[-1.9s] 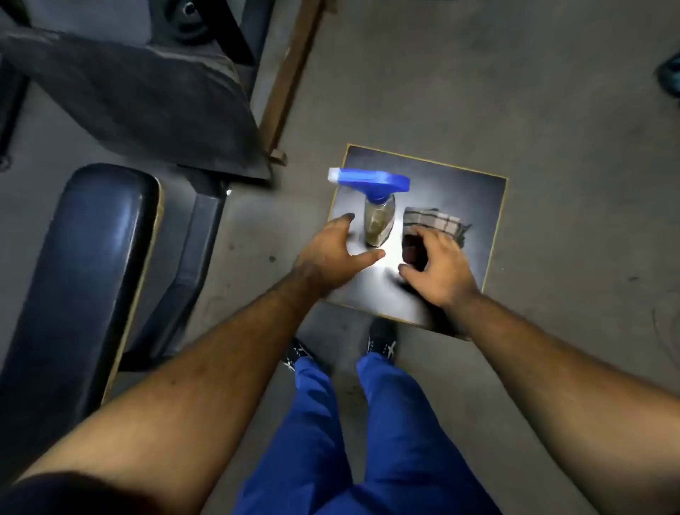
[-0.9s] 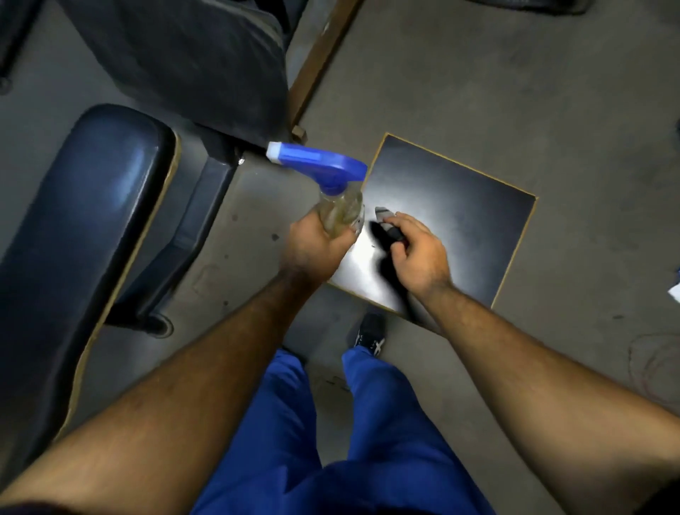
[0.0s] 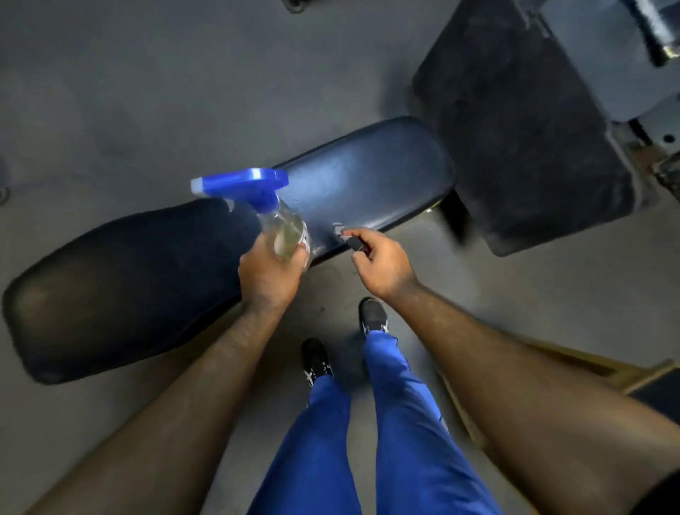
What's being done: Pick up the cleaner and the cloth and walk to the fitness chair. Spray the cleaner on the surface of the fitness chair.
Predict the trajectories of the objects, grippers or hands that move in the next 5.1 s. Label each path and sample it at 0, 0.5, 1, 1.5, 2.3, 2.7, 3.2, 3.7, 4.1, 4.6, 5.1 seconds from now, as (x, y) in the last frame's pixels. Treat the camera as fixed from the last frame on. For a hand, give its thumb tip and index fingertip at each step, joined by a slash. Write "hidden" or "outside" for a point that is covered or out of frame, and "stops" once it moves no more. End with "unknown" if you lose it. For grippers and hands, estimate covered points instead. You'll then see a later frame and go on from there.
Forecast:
clear spray bottle with blue trigger: (276, 221) (244, 197) (247, 201) (220, 195) (41, 293) (42, 298) (99, 279) (166, 256) (213, 242) (294, 223) (339, 247)
folded plaid cloth: (351, 238) (318, 197) stops
left hand: (302, 243)/(290, 239) (268, 205)/(255, 205) (274, 222)/(257, 209) (211, 247)/(195, 235) (57, 319)/(28, 328) (70, 320)/(28, 329) (121, 287)/(92, 285) (175, 264)/(145, 255) (204, 252)/(173, 244) (254, 234)/(223, 224) (253, 234)/(222, 225)
right hand: (359, 256)/(345, 235) (302, 225)/(298, 197) (291, 209)/(285, 181) (192, 200)/(175, 174) outside/(16, 290) outside/(8, 294) (41, 274)/(63, 268) (112, 248)/(132, 241) (164, 227)/(184, 223) (247, 205)/(268, 204) (293, 223)/(312, 221)

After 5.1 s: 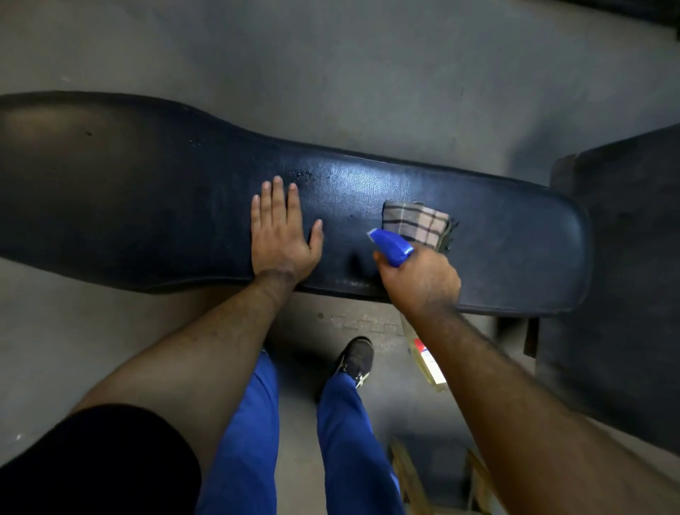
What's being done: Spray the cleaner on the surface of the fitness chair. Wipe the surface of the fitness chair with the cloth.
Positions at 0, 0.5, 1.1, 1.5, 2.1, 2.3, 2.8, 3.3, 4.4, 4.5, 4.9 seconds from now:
clear spray bottle with blue trigger: (416, 316) (328, 331) (202, 306) (118, 264) (99, 256) (149, 265) (395, 309) (554, 244) (554, 223) stops
left hand: (316, 222)/(288, 188) (185, 217)/(146, 193) (55, 212)/(12, 194) outside (12, 206)/outside (74, 217)/(34, 189) (333, 249)/(315, 211) (435, 259)/(423, 216) (431, 282)/(420, 222) (422, 277)/(417, 224) (377, 240)/(370, 199)
right hand: (379, 249)/(399, 257) (280, 271)/(300, 276) (145, 257)/(161, 261) (21, 210)/(63, 209) outside/(47, 206) (64, 201)/(110, 218) (366, 232)/(383, 255) (577, 171)/(569, 188) (495, 267)/(532, 267) (469, 271)/(490, 269) (395, 241)/(404, 211)

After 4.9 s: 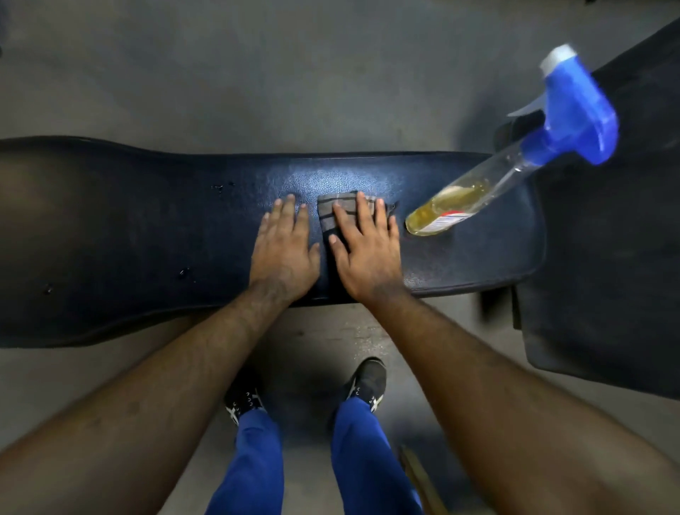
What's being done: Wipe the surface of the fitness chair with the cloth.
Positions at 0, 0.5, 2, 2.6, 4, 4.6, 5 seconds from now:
folded plaid cloth: (353, 220) (302, 213) (295, 245) (259, 173) (133, 256) (125, 168) (86, 195)
left hand: (316, 240)/(300, 199) (221, 227)/(205, 195) (208, 232)/(207, 201) (136, 235)/(126, 200) (43, 227)/(32, 191) (34, 222)/(23, 189) (33, 224)/(22, 190)
right hand: (334, 236)/(339, 204) (294, 244)/(285, 208) (263, 261)/(283, 228) (231, 183)/(253, 158) (89, 280)/(118, 237) (85, 188)/(114, 155) (69, 225)/(73, 190)

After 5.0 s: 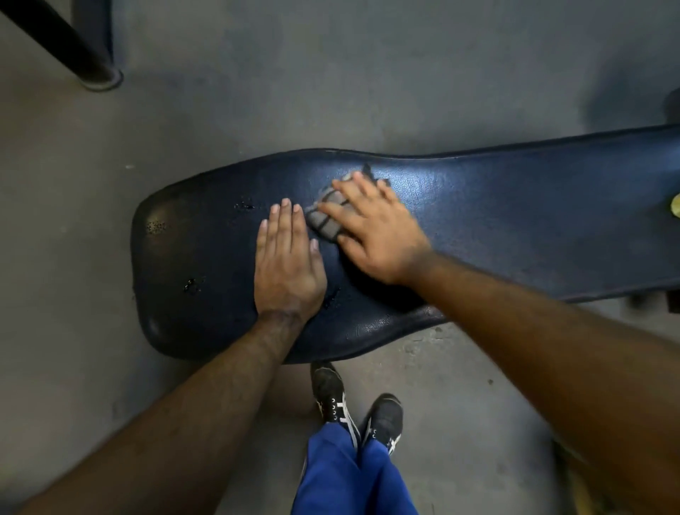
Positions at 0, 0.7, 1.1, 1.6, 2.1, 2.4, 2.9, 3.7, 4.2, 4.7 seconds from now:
folded plaid cloth: (342, 207) (396, 264) (390, 270) (273, 301) (314, 194) (278, 165) (275, 202) (243, 321) (256, 218) (175, 196)
left hand: (310, 241)/(291, 207) (308, 245)/(295, 211) (243, 273)/(241, 239) (214, 274)/(199, 239) (216, 271)/(200, 238) (216, 272)/(202, 238) (212, 275)/(199, 243) (173, 286)/(162, 253) (168, 285)/(149, 255) (171, 283)/(146, 258)
right hand: (343, 238)/(331, 203) (389, 295)/(389, 253) (362, 289)/(388, 252) (274, 340)/(268, 295) (282, 215)/(306, 177) (255, 183)/(265, 148) (273, 222)/(271, 186) (230, 358)/(234, 313) (238, 239)/(250, 199) (175, 216)/(170, 186)

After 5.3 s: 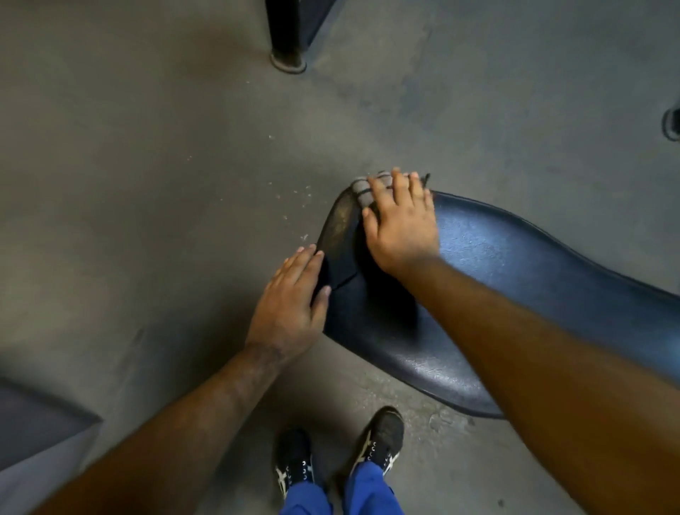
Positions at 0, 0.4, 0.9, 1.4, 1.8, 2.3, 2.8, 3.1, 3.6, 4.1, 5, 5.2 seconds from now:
folded plaid cloth: (387, 193) (319, 289) (370, 275) (378, 276) (368, 300) (356, 271) (394, 282) (406, 247) (426, 195) (400, 279) (421, 286) (489, 332)
left hand: (325, 286)/(320, 252) (281, 299)/(276, 265) (307, 307)/(306, 274) (408, 304)/(382, 261) (383, 332)/(378, 284) (378, 299)/(362, 255) (410, 310)/(411, 272) (418, 276)/(421, 241) (440, 211)/(433, 187) (406, 307)/(412, 272) (450, 309)/(434, 269) (494, 360)/(491, 322)
right hand: (370, 213)/(376, 186) (313, 322)/(301, 290) (348, 299)/(359, 256) (439, 289)/(446, 256) (439, 289)/(445, 256) (439, 290)/(445, 257) (458, 267)/(476, 239) (460, 267)/(478, 241) (470, 269)/(484, 246) (463, 269)/(483, 247) (542, 331)/(555, 296) (548, 330)/(559, 295)

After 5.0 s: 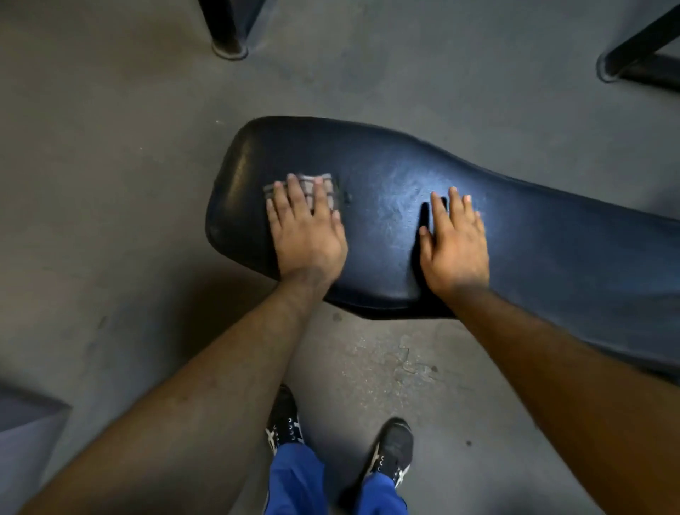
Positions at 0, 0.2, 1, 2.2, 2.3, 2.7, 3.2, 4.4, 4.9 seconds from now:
folded plaid cloth: (304, 199) (374, 236) (388, 135) (417, 218) (436, 211) (465, 182) (503, 176) (588, 304) (562, 200)
left hand: (333, 217)/(317, 183) (379, 259)/(379, 228) (402, 152)/(392, 129) (437, 237)/(421, 206) (461, 233)/(441, 201) (488, 206)/(468, 176) (521, 191)/(508, 166) (608, 344)/(604, 303) (584, 218)/(568, 186)
right hand: (424, 229)/(437, 198) (430, 227)/(443, 198) (441, 225)/(457, 200) (517, 269)/(530, 232) (522, 263)/(545, 223) (541, 254)/(551, 222) (553, 256)/(564, 223) (638, 298)/(628, 267) (644, 294)/(657, 266)

